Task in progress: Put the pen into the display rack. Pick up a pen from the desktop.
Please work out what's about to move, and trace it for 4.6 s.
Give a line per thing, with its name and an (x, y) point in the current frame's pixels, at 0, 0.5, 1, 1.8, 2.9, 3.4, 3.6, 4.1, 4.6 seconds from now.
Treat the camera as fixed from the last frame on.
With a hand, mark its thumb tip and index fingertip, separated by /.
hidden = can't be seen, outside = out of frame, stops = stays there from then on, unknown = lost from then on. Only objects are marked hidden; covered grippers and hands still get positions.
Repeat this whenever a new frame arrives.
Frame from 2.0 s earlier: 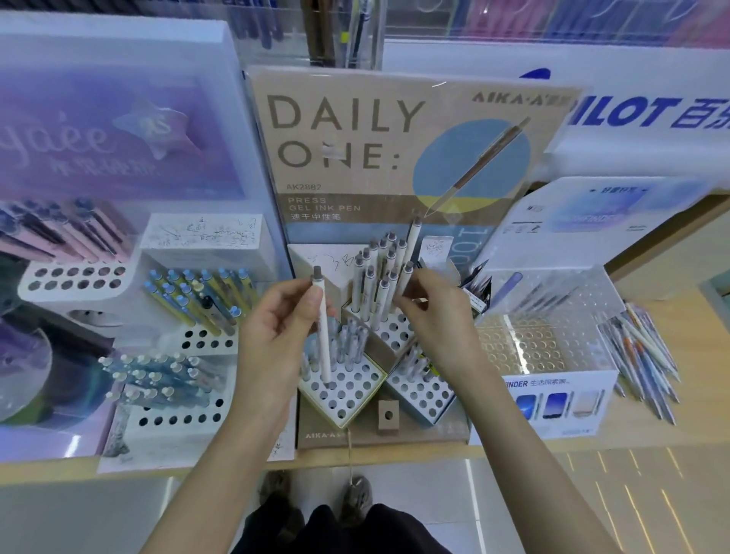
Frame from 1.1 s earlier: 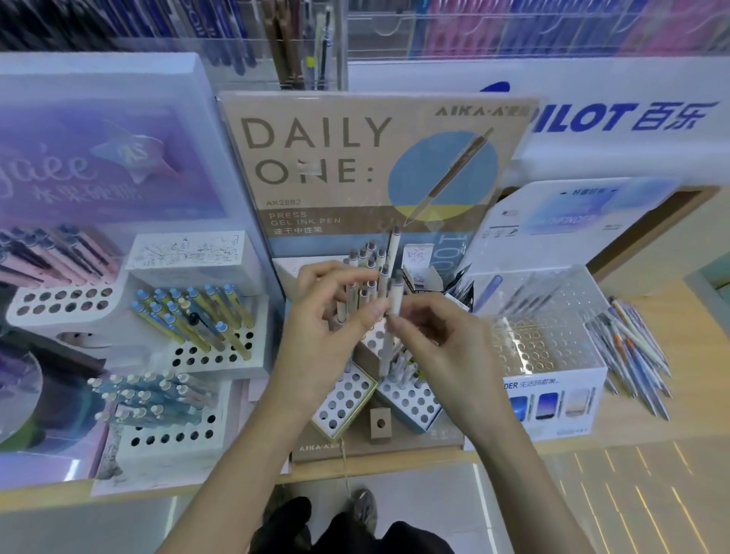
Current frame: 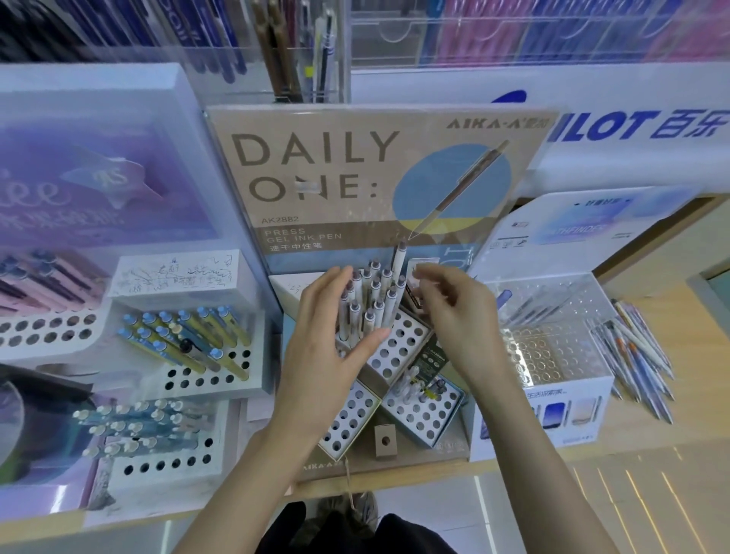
white gel pen with grey top: (397, 266) (387, 283) (386, 283) hidden hidden hidden hidden hidden hidden
bunch of clear and silver pens: (616, 359) (616, 359) (616, 359) (616, 359) (616, 359) (600, 344) stops
bunch of white and purple pens: (643, 343) (643, 343) (643, 343) (643, 343) (643, 343) (633, 327) (627, 330) (639, 328) (649, 328)
left hand: (389, 325)/(355, 261) (381, 318)/(357, 267) (381, 317)/(357, 267) (429, 314)/(399, 261) (658, 356)/(635, 335) (627, 361)/(587, 352) (618, 352)/(586, 354) (603, 335)/(578, 350) (591, 344)/(605, 354)
right hand: (423, 280)/(413, 266) (392, 262)/(386, 259) (385, 260)/(387, 263) (446, 281)/(440, 255) (686, 353)/(680, 342) (620, 343)/(638, 318) (618, 340)/(625, 335) (629, 340)/(633, 333) (639, 340)/(641, 341)

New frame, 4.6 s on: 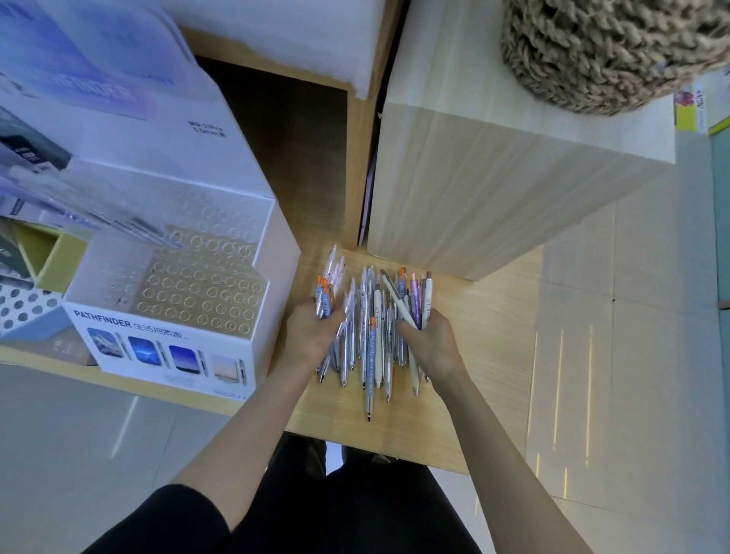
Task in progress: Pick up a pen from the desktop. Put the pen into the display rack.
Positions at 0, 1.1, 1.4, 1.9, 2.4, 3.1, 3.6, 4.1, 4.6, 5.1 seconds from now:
bunch of clear and silver pens: (331, 306) (300, 313) (247, 325) outside outside outside outside outside outside outside
bunch of white and purple pens: (416, 314) (373, 332) (351, 341) (17, 388) outside outside outside outside outside outside
blue pen with orange top: hidden (338, 330) (291, 352) outside outside outside outside outside outside outside
blue pen with orange top: (323, 308) (301, 334) (252, 350) outside outside outside outside outside outside outside
white gel pen with grey top: hidden (352, 365) (348, 389) (44, 452) outside outside outside hidden hidden hidden
white gel pen with grey top: hidden (374, 300) (359, 308) (25, 343) outside outside outside outside outside outside
left hand: (340, 307)/(335, 323) (328, 287)/(329, 290) (280, 298)/(283, 303) outside outside outside outside outside outside outside
right hand: (398, 324)/(400, 326) (340, 318)/(320, 323) (302, 338)/(320, 339) outside outside outside outside outside outside outside

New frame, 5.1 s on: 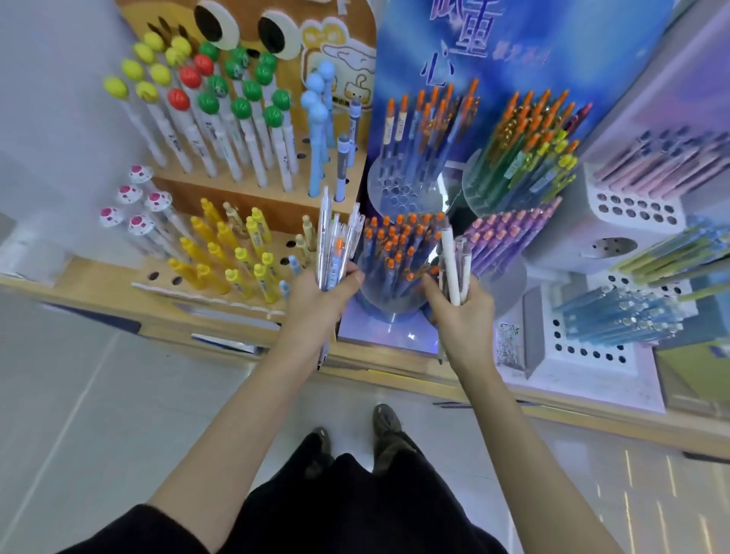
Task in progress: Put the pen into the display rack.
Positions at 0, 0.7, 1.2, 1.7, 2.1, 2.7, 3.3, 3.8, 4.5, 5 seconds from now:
bunch of clear and silver pens: (333, 263) (350, 260) (373, 241) (372, 230) (361, 243) (342, 261) (346, 261) (348, 264) (336, 268) (358, 258)
bunch of white and purple pens: (454, 281) (466, 276) (448, 247) (433, 238) (489, 246) (490, 284) (474, 281) (464, 290) (453, 308) (499, 299)
blue pen with orange top: (333, 274) (343, 282) (367, 277) (383, 298) (417, 278) (432, 286) (422, 283) (419, 287) (408, 288) hidden
white gel pen with grey top: hidden (450, 321) (426, 292) (413, 291) (465, 292) (465, 319) hidden hidden hidden (463, 333)
white gel pen with grey top: (451, 272) (465, 264) (452, 216) (439, 211) (494, 217) (493, 267) (475, 268) (461, 279) (451, 296) (521, 258)
left hand: (357, 271)/(357, 267) (372, 252)/(376, 250) (368, 211)/(409, 247) (386, 227)/(397, 232) (377, 233)/(375, 252) (352, 253)/(359, 258) (356, 261)/(363, 264) (359, 262)/(365, 266) (357, 268)/(360, 278) (378, 254)/(390, 282)
right hand: (424, 276)/(430, 288) (434, 279)/(437, 281) (397, 244)/(403, 254) (386, 241)/(390, 251) (440, 244)/(446, 271) (454, 272)/(463, 294) (442, 269)/(451, 279) (435, 280)/(439, 290) (424, 307)/(430, 315) (452, 273)/(455, 279)

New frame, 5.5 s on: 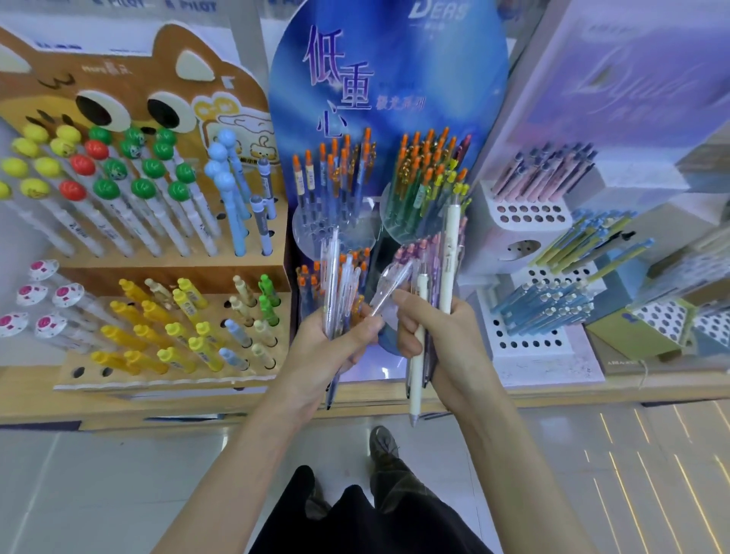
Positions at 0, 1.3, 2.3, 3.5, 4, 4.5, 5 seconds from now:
bunch of clear and silver pens: (340, 306) (362, 280) (257, 286) (243, 310) (243, 302) (241, 276) (230, 210)
bunch of white and purple pens: (437, 299) (431, 262) (421, 261) (348, 319) (344, 317) (391, 268) (354, 130)
blue pen with orange top: hidden hidden (359, 305) (312, 312) (313, 312) (320, 305) (304, 187)
white gel pen with grey top: (419, 345) (420, 312) (407, 306) hidden hidden hidden hidden
white gel pen with grey top: (449, 263) (437, 230) (421, 238) (334, 309) (330, 310) (388, 249) (342, 100)
left hand: (380, 319)/(377, 320) (401, 309)/(403, 290) (277, 291)/(280, 296) (265, 315)/(264, 322) (267, 310)/(267, 316) (271, 288)/(266, 287) (264, 218)/(262, 218)
right hand: (392, 295)/(401, 304) (384, 271)/(387, 272) (382, 263)/(394, 283) (343, 323)/(351, 331) (337, 322)/(344, 331) (346, 266)/(364, 289) (318, 136)/(330, 146)

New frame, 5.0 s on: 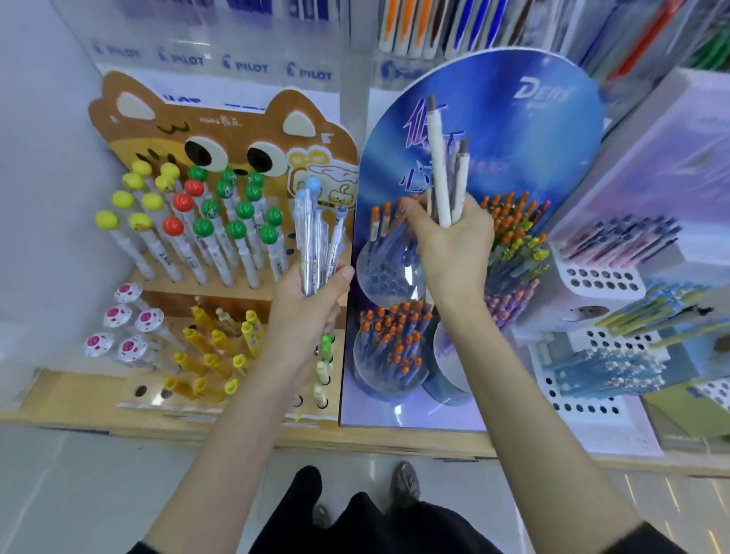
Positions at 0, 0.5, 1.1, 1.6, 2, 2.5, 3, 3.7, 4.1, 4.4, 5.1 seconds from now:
bunch of clear and silver pens: (316, 257) (312, 261) (302, 265) (300, 264) (299, 261) (348, 296) (401, 355) (578, 384) (683, 383) outside outside
bunch of white and purple pens: (446, 194) (427, 202) (448, 214) (415, 211) (413, 210) (443, 312) (500, 369) (680, 388) outside outside outside
blue pen with orange top: (390, 242) (379, 244) (386, 248) (377, 247) (374, 248) (394, 250) hidden hidden hidden hidden hidden
white gel pen with grey top: hidden hidden hidden hidden hidden (410, 346) (450, 390) (630, 393) (721, 406) outside outside
white gel pen with grey top: (439, 167) (420, 185) (442, 195) (404, 198) (401, 194) (477, 274) (534, 346) (704, 364) outside outside outside
left hand: (346, 268)/(344, 267) (340, 273)/(340, 270) (333, 276)/(333, 276) (330, 275)/(330, 274) (331, 270)/(331, 270) (392, 327)/(382, 309) (441, 388)/(435, 392) (633, 417)/(602, 431) outside/(713, 422) outside outside
right hand: (408, 196)/(422, 208) (392, 205)/(404, 217) (406, 215)/(418, 225) (383, 212)/(395, 222) (377, 213)/(396, 228) (430, 275)/(423, 281) (481, 337)/(467, 338) (647, 372)/(631, 373) outside outside outside

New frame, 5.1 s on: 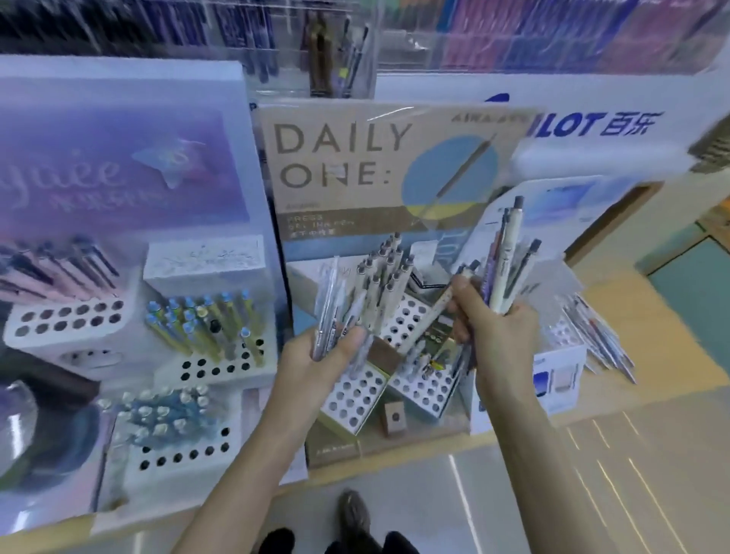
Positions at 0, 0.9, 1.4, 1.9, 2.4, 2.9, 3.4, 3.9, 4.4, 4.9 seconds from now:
bunch of clear and silver pens: (332, 320) (346, 305) (359, 280) (305, 268) (350, 290) (318, 306) (318, 305) (318, 309) (332, 283) (338, 275)
bunch of white and purple pens: (498, 280) (447, 252) (445, 297) (435, 372) (426, 321) (444, 287) (443, 301) (441, 313) (470, 270) (437, 249)
white gel pen with grey top: (429, 318) (411, 281) hidden hidden hidden hidden hidden hidden hidden hidden
white gel pen with grey top: (505, 260) (440, 235) (429, 284) (383, 328) (405, 354) (407, 294) (412, 295) (407, 297) (418, 280) (405, 282)
left hand: (362, 328)/(363, 346) (376, 303)/(379, 314) (409, 288)/(396, 290) (361, 262)/(343, 280) (401, 301)/(384, 308) (348, 312)/(350, 311) (347, 308)/(348, 310) (350, 309)/(351, 321) (367, 293)/(366, 289) (372, 285)/(373, 281)
right hand: (456, 274)/(457, 295) (417, 262)/(436, 277) (402, 322)/(424, 315) (423, 330)/(395, 371) (387, 333)/(408, 349) (409, 285)/(412, 307) (408, 304)/(407, 315) (409, 319)/(407, 333) (433, 273)/(433, 275) (411, 259)/(428, 275)

